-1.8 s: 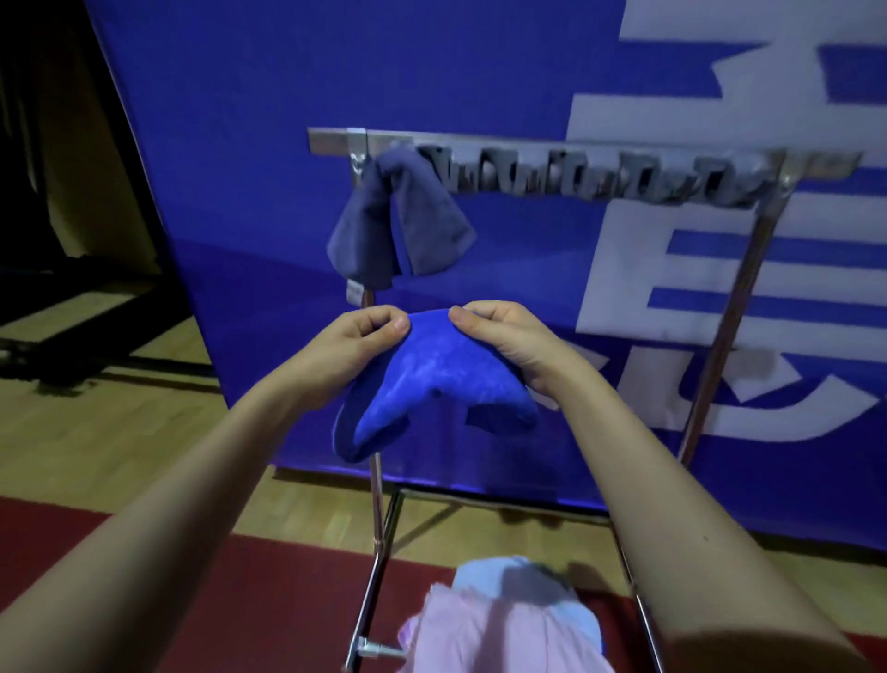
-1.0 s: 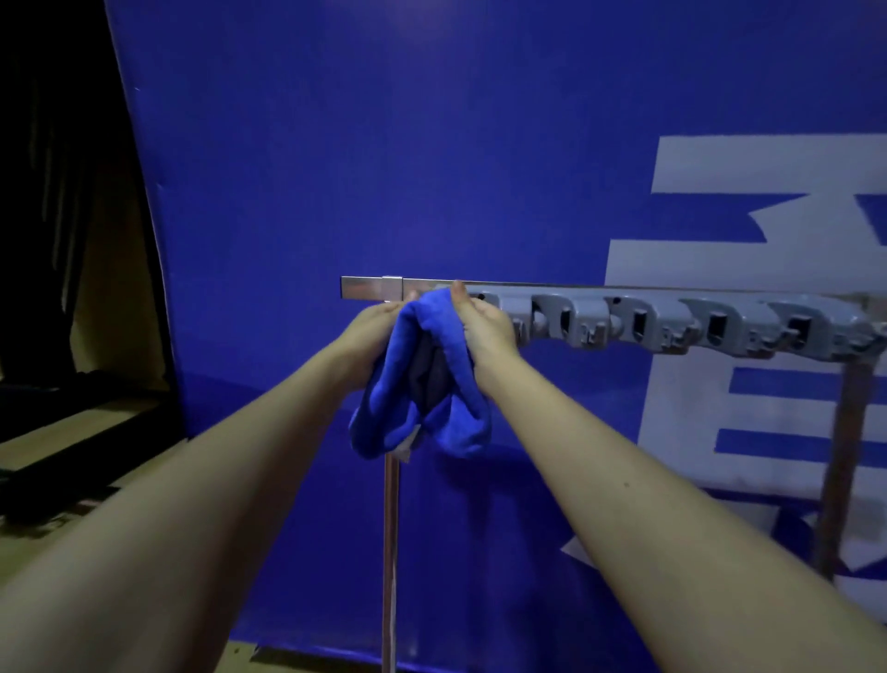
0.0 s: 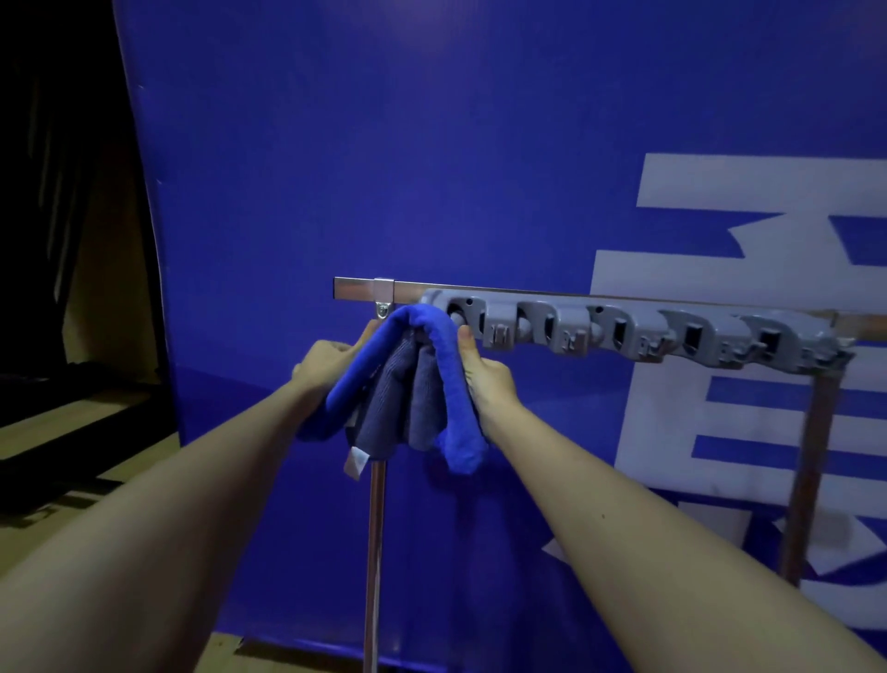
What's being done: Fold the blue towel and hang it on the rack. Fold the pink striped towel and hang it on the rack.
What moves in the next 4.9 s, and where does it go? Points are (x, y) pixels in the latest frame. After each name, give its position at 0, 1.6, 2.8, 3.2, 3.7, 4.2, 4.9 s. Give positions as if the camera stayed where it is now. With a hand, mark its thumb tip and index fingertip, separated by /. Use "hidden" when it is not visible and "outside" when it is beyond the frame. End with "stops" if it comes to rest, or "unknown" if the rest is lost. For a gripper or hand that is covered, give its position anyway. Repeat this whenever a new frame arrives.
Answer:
left hand: (385, 338)/(361, 382) outside outside outside outside outside outside
right hand: (457, 322)/(439, 364) outside outside outside outside outside outside

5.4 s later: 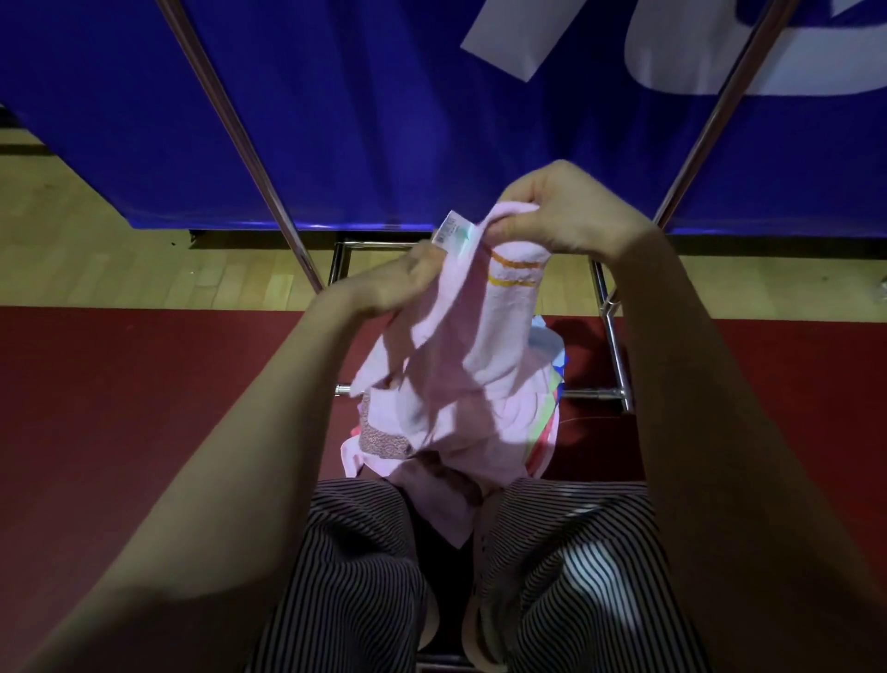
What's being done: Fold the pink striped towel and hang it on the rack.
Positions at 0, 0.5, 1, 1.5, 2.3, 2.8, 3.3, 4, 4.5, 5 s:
pink striped towel: (464, 326) (493, 297) (478, 285) (456, 279) (469, 311) (468, 316) (457, 325) (473, 293) (500, 166) (499, 22)
left hand: (450, 233)/(466, 261) (459, 281)/(467, 286) (351, 267)/(349, 272) (298, 187)/(302, 215) (473, 221)/(474, 219) (475, 237)/(482, 229) (440, 252)/(464, 256) (402, 242)/(425, 224) outside outside
right hand: (481, 235)/(484, 234) (492, 194)/(498, 204) (588, 138)/(590, 173) (571, 192)/(595, 215) (468, 205)/(468, 237) (527, 136)/(448, 244) (483, 322)/(474, 222) (518, 228)/(519, 229) outside outside

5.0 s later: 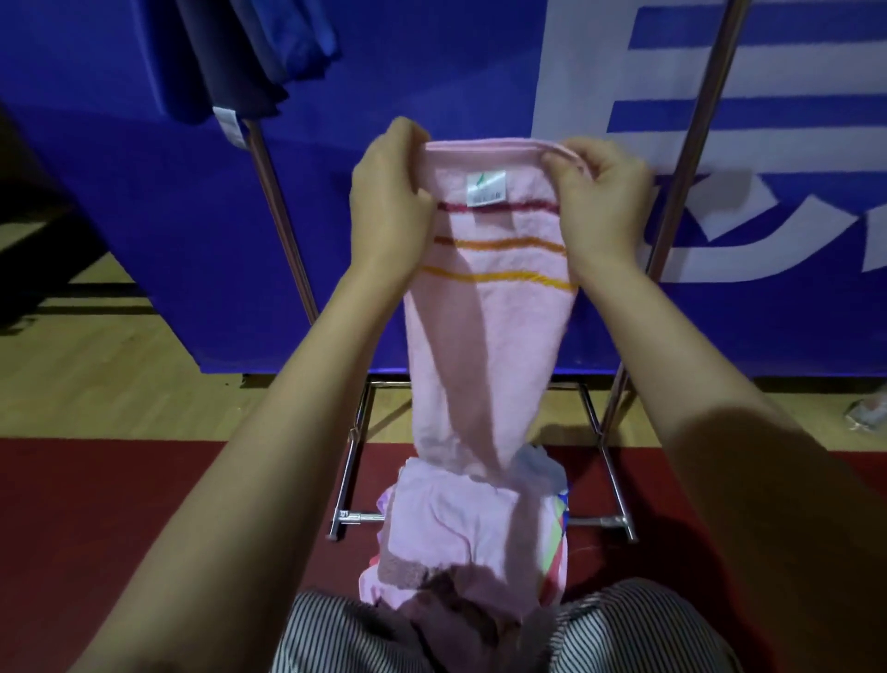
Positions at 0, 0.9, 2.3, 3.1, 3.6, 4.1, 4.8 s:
pink striped towel: (488, 305) (470, 388) (473, 396) (478, 414) (470, 424) (481, 411) (477, 384)
left hand: (397, 197)/(417, 156) (427, 314)/(432, 313) (412, 327)/(420, 333) (470, 347)/(474, 350) (464, 363)/(468, 355) (467, 356)/(475, 348) (461, 312)/(467, 308)
right hand: (550, 151)/(543, 156) (511, 318)/(510, 320) (520, 337)/(519, 343) (482, 332)/(475, 355) (500, 323)/(471, 361) (493, 368)/(496, 362) (490, 324)/(490, 321)

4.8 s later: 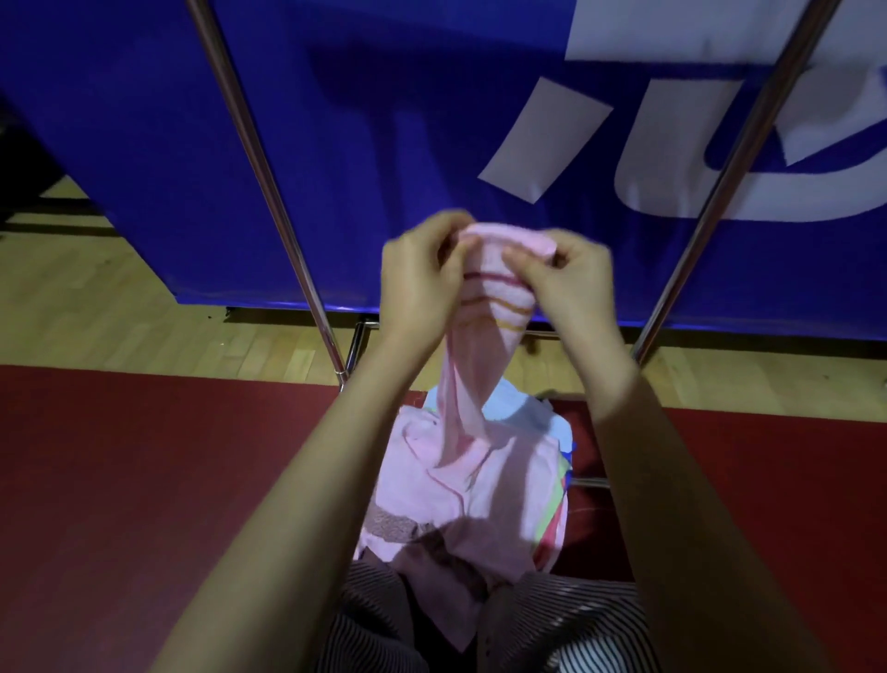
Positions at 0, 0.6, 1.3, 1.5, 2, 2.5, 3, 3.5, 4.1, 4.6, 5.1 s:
pink striped towel: (482, 333) (487, 289) (484, 348) (483, 345) (560, 335) (466, 401) (479, 424) (495, 385) (430, 415) (463, 387) (442, 306)
left hand: (467, 233)/(476, 228) (451, 141)/(462, 139) (484, 290)/(457, 255) (500, 343)/(487, 312) (496, 430)/(492, 442) (481, 359)/(471, 382) (495, 377)/(491, 394) (459, 381)/(454, 397) (456, 342)/(472, 360) (447, 335)/(456, 354) (411, 128)/(463, 166)
right hand: (505, 253)/(506, 249) (503, 157)/(504, 139) (496, 243)/(491, 235) (490, 243)/(485, 239) (623, 213)/(612, 219) (599, 251)/(592, 252) (451, 397)/(447, 400) (522, 312)/(509, 342) (459, 384)/(441, 382) (479, 334)/(473, 353) (449, 145)/(426, 175)

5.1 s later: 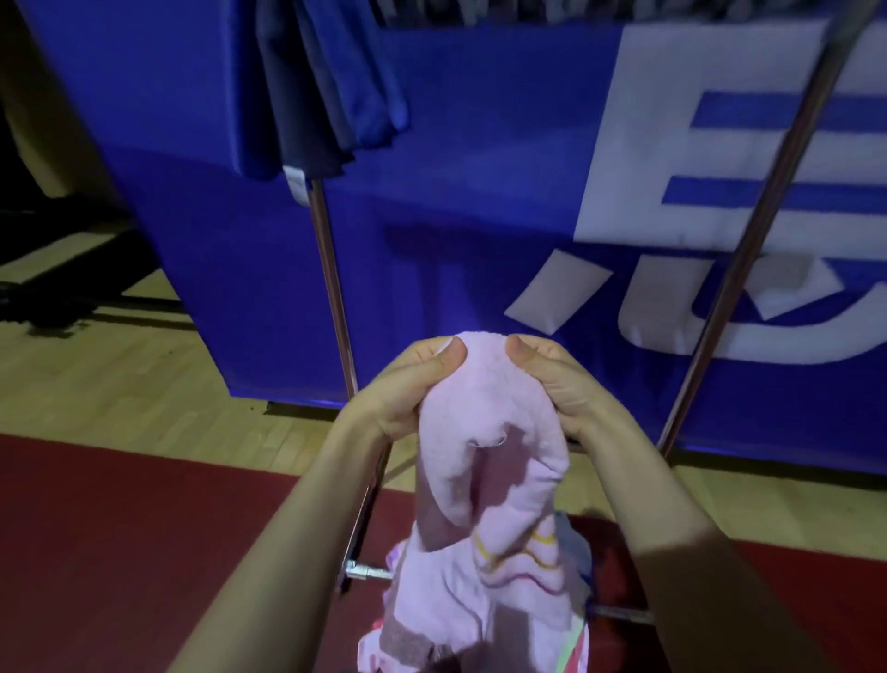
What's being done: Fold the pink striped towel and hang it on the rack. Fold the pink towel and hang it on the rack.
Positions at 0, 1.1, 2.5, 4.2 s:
pink striped towel: (488, 451) (422, 126) (426, 175) hidden
plain pink towel: (478, 617) (478, 617) (478, 617) (487, 587)
left hand: (479, 351)/(505, 358) outside (382, 264)/(396, 282) (453, 548)/(443, 557)
right hand: (496, 344)/(476, 350) outside (489, 277)/(477, 320) (488, 570)/(491, 585)

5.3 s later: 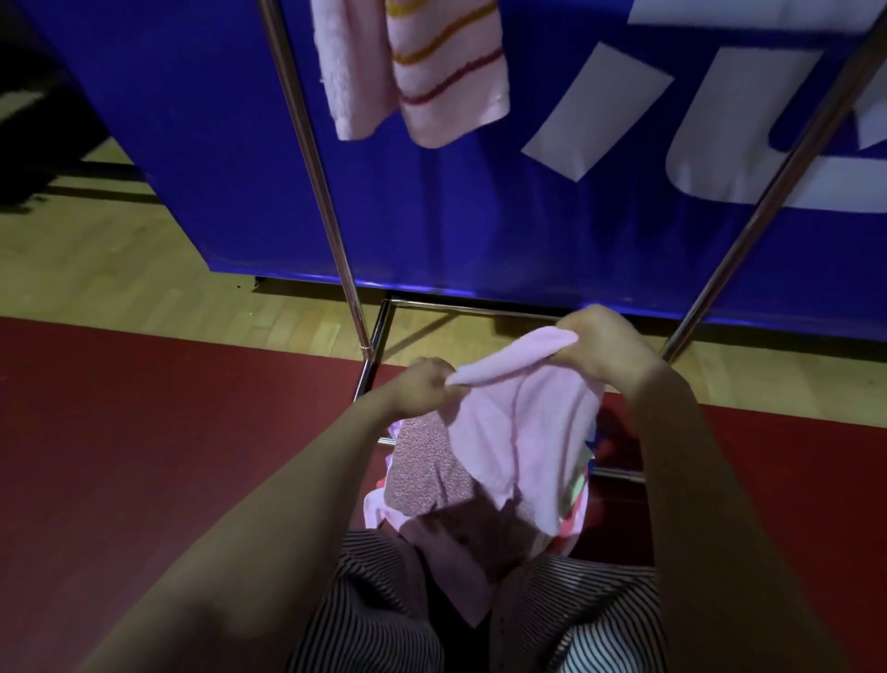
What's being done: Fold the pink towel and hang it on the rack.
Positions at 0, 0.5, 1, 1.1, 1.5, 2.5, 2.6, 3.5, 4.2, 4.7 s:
plain pink towel: (524, 423) (494, 401) (572, 372) (571, 359) (516, 405) (542, 346) (523, 340) (546, 360) (549, 380) (549, 373)
left hand: (472, 387)/(453, 405) (522, 341)/(523, 350) (521, 365)/(532, 357) (527, 380)/(521, 376) (535, 329)/(537, 345) (426, 254)/(437, 253) (421, 256)/(423, 259) (533, 294)/(536, 286) (567, 316)/(566, 290) (537, 299)/(545, 309)
right hand: (546, 353)/(567, 361) (489, 390)/(469, 349) (553, 269)/(539, 290) (579, 249)/(551, 269) (526, 330)/(540, 280) (600, 332)/(625, 345) (604, 329)/(616, 343) (553, 290)/(545, 300) (589, 271)/(546, 288) (545, 332)/(536, 272)

